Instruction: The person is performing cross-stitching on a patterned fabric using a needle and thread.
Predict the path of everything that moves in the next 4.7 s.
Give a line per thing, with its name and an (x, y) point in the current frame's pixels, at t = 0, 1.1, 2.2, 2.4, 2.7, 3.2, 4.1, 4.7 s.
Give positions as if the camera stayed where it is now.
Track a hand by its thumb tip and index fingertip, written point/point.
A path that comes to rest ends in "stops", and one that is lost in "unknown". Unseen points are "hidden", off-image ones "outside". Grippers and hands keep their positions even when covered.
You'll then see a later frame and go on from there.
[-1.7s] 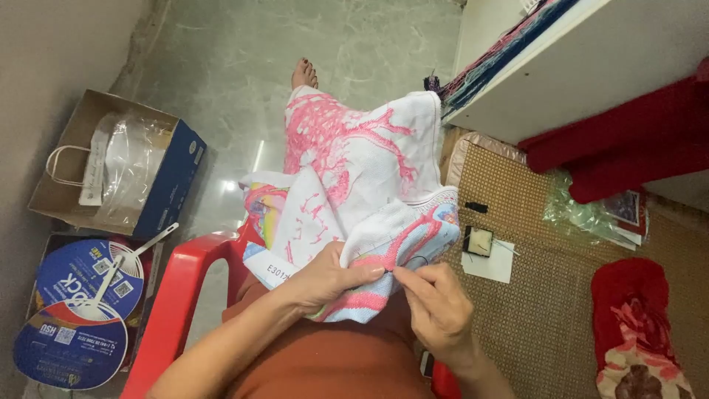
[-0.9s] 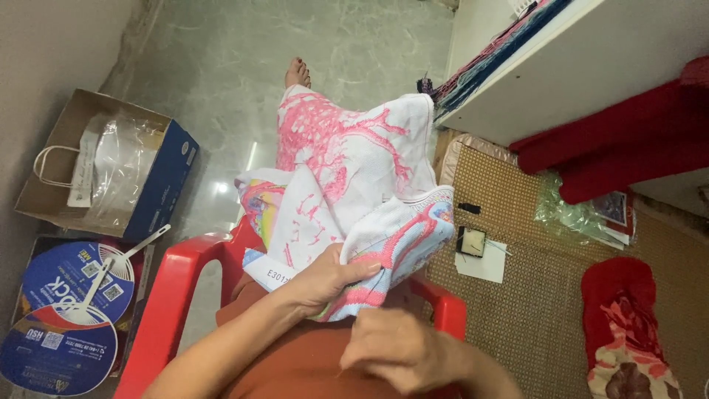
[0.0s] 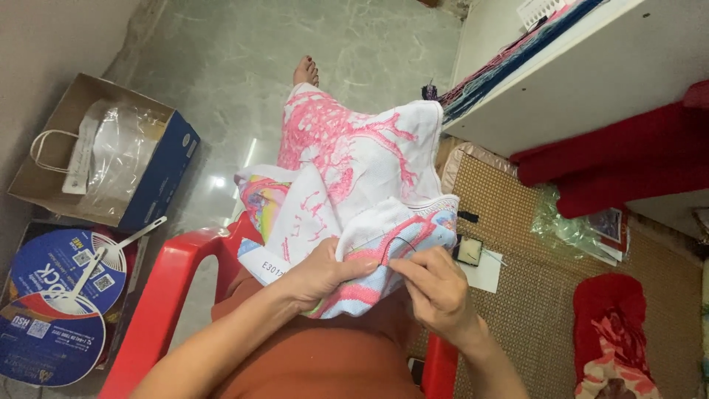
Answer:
sewing needle: (387, 263) (386, 272) (393, 273) (385, 288) (391, 268) (388, 358) (389, 278) (387, 280)
black embroidery thread: (402, 244) (399, 255) (409, 250) (411, 256) (408, 248) (393, 301) (391, 284) (388, 285)
left hand: (378, 265)/(386, 259) (382, 277)/(372, 277) (382, 270)/(365, 279) (386, 264)/(380, 275) (388, 255)/(377, 263) (384, 253)/(394, 252) (383, 286)/(381, 275) (383, 286)/(386, 275)
right hand: (405, 267)/(393, 260) (409, 270)/(394, 269) (400, 274)/(403, 271) (388, 292)/(392, 281) (391, 276)/(386, 273) (411, 381)/(398, 367) (420, 281)/(399, 273) (420, 287)/(395, 275)

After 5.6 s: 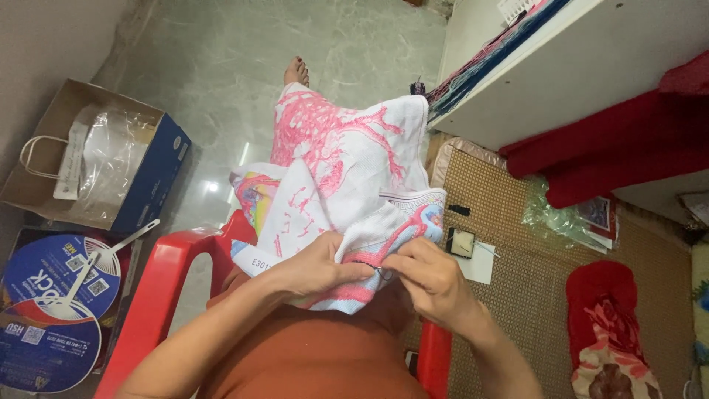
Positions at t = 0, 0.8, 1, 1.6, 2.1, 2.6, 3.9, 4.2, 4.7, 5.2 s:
pink-patterned cross-stitch fabric: (341, 197) (341, 198) (340, 197) (341, 196) (338, 194) (338, 193) (324, 179) stops
sewing needle: (378, 268) (381, 271) (381, 270) (379, 277) (368, 325) (430, 326) (348, 289) (358, 256) (384, 241) (410, 210)
black embroidery thread: (380, 272) hidden hidden hidden (379, 282) (382, 261) (364, 255) (373, 260) hidden hidden
left hand: (374, 271)/(350, 270) (371, 273)/(381, 266) (375, 270)/(385, 262) (379, 273)/(367, 276) (382, 255)/(391, 244) (367, 245)/(375, 241) (346, 293)/(345, 299) (357, 263)/(363, 257) (370, 246)/(375, 236) (372, 235)/(380, 224)
right hand: (400, 263)/(383, 263) (394, 265)/(377, 269) (392, 265)/(379, 267) (381, 285)/(380, 271) (374, 337)/(368, 337) (439, 322)/(438, 321) (386, 237)/(381, 241) (403, 248)/(397, 249) (416, 246)/(394, 245) (424, 217)/(419, 231)

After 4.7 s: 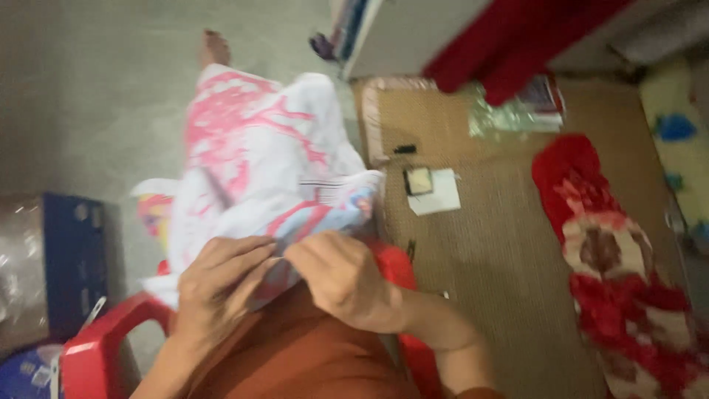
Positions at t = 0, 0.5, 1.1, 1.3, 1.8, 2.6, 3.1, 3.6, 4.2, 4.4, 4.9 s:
sewing needle: (279, 258) (306, 204) (422, 212) (404, 204) (402, 211) (342, 200) (253, 231) (259, 242) (250, 251) stops
black embroidery thread: hidden hidden hidden hidden hidden (280, 233) (254, 256) (265, 252) stops
left hand: (272, 265)/(274, 252) (286, 242)/(292, 225) (247, 232)/(254, 242) (247, 245)/(253, 257) (247, 269)/(252, 273) (275, 233)/(285, 232) (247, 243)/(257, 251) (267, 253)/(269, 255) stops
right hand: (305, 255)/(288, 259) (326, 204)/(326, 221) (425, 220)/(420, 216) (403, 211)/(403, 211) (401, 215)/(399, 212) (360, 180)/(362, 177) (267, 226)/(270, 223) (267, 242)/(274, 240) (264, 251)/(266, 243) stops

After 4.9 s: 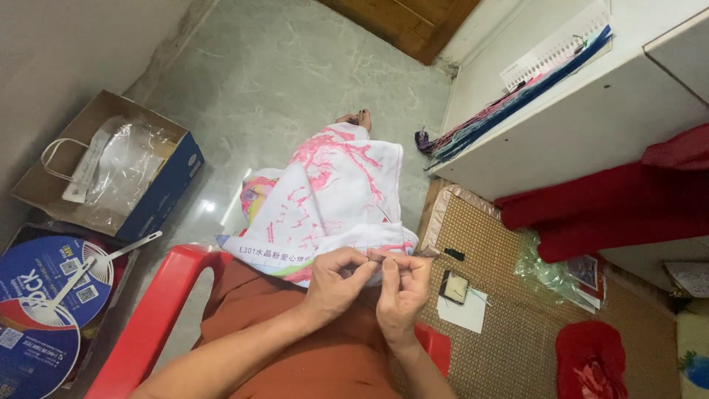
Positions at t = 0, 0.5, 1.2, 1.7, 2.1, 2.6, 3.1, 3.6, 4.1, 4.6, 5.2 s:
left hand: (375, 264)/(374, 271) (374, 265)/(367, 276) (369, 264)/(362, 277) (366, 264)/(361, 278) (364, 266)/(357, 279) (364, 266)/(358, 279) (363, 268)/(358, 276) (363, 266)/(349, 279) (371, 271)/(375, 270) (363, 273)/(371, 262) (365, 272)/(369, 264)
right hand: (389, 262)/(393, 262) (390, 265)/(393, 264) (385, 266)/(389, 265) (385, 266)/(388, 265) (384, 267)/(387, 265) (380, 267)/(385, 269) (380, 268)/(385, 272) (381, 271)/(384, 275) (394, 267)/(399, 267) (382, 270)/(386, 273) (377, 272)/(380, 275)

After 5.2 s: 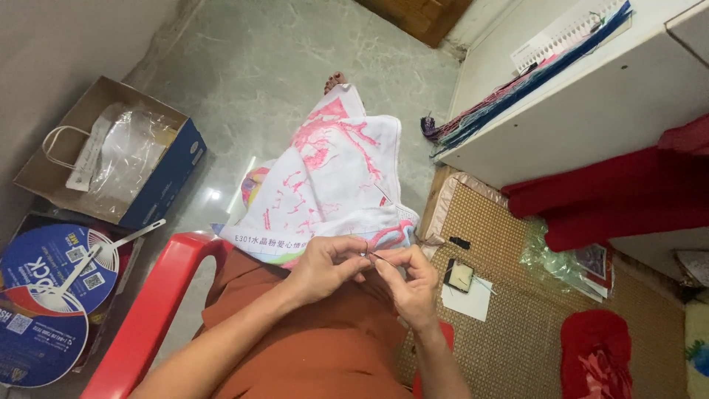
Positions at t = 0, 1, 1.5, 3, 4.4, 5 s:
sewing needle: (373, 255) (373, 260) (382, 258) (341, 266) (370, 259) (382, 261)
black embroidery thread: (366, 255) (366, 262) (368, 251) (341, 252) (357, 251) (369, 248)
left hand: (368, 261)/(372, 253) (361, 264)/(363, 258) (356, 254)/(361, 251) (319, 268)/(316, 280) (336, 248)/(339, 251) (350, 258)/(342, 261)
right hand: (380, 261)/(383, 265) (379, 266)/(387, 271) (390, 265)/(396, 268) (344, 271)/(350, 275) (374, 264)/(381, 270) (388, 269)/(395, 275)

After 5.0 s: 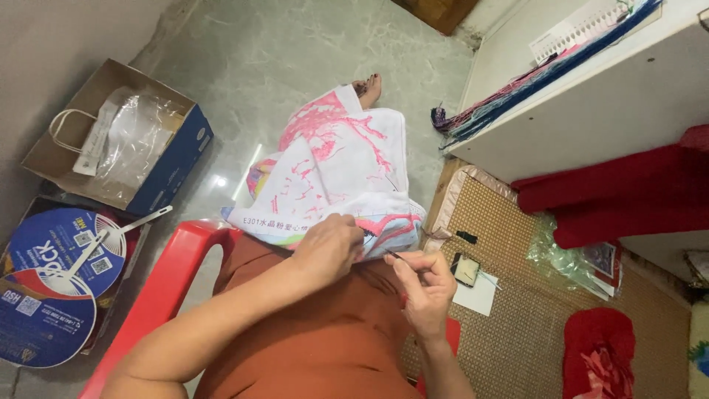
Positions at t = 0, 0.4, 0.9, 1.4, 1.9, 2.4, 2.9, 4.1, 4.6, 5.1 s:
sewing needle: (391, 254) (396, 253) (385, 257) (379, 258) (370, 253) (371, 253) (372, 253) (373, 257) stops
black embroidery thread: (378, 239) (384, 242) (373, 254) (372, 255) (364, 256) (365, 257) (366, 257) (367, 261) (367, 261) (369, 255)
left hand: (358, 249)/(349, 252) (372, 246)/(356, 235) (364, 254)/(368, 252) (366, 258)/(373, 244) (364, 266)/(376, 236) (363, 266)/(376, 236) (364, 267)/(377, 236) (366, 269)/(377, 235) (366, 269)/(378, 236) (369, 260)/(376, 251)
right hand: (397, 261)/(404, 268) (403, 260)/(408, 267) (390, 264)/(398, 270) (387, 265)/(394, 270) (374, 260)/(380, 264) (377, 261)/(382, 265) (378, 260)/(383, 265) (377, 260)/(388, 262) (377, 263)/(389, 264) (384, 266)/(389, 269)

